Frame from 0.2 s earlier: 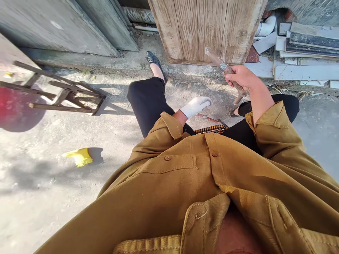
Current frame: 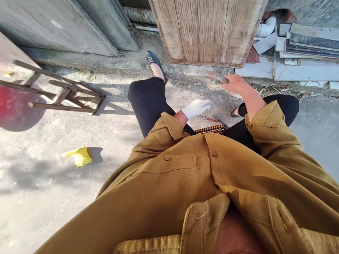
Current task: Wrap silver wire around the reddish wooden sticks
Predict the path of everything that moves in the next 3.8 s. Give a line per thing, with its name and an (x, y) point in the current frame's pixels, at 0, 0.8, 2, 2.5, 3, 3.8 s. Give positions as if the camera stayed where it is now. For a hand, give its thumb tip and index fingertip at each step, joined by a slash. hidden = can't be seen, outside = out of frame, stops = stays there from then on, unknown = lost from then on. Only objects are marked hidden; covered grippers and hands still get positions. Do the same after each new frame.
reddish wooden stick wrapped with silver wire: (225, 81) (224, 69) (226, 69) (223, 97) (221, 75) (216, 85)
left hand: (209, 106)/(211, 109) (206, 103)/(210, 106) (206, 102)/(210, 106) (208, 104)/(211, 107) (205, 98)/(208, 101) (207, 100)/(209, 104)
right hand: (222, 87)/(223, 86) (218, 81)/(219, 81) (222, 81)/(222, 82) (224, 101)/(225, 98) (217, 89)/(219, 89) (216, 94)/(217, 94)

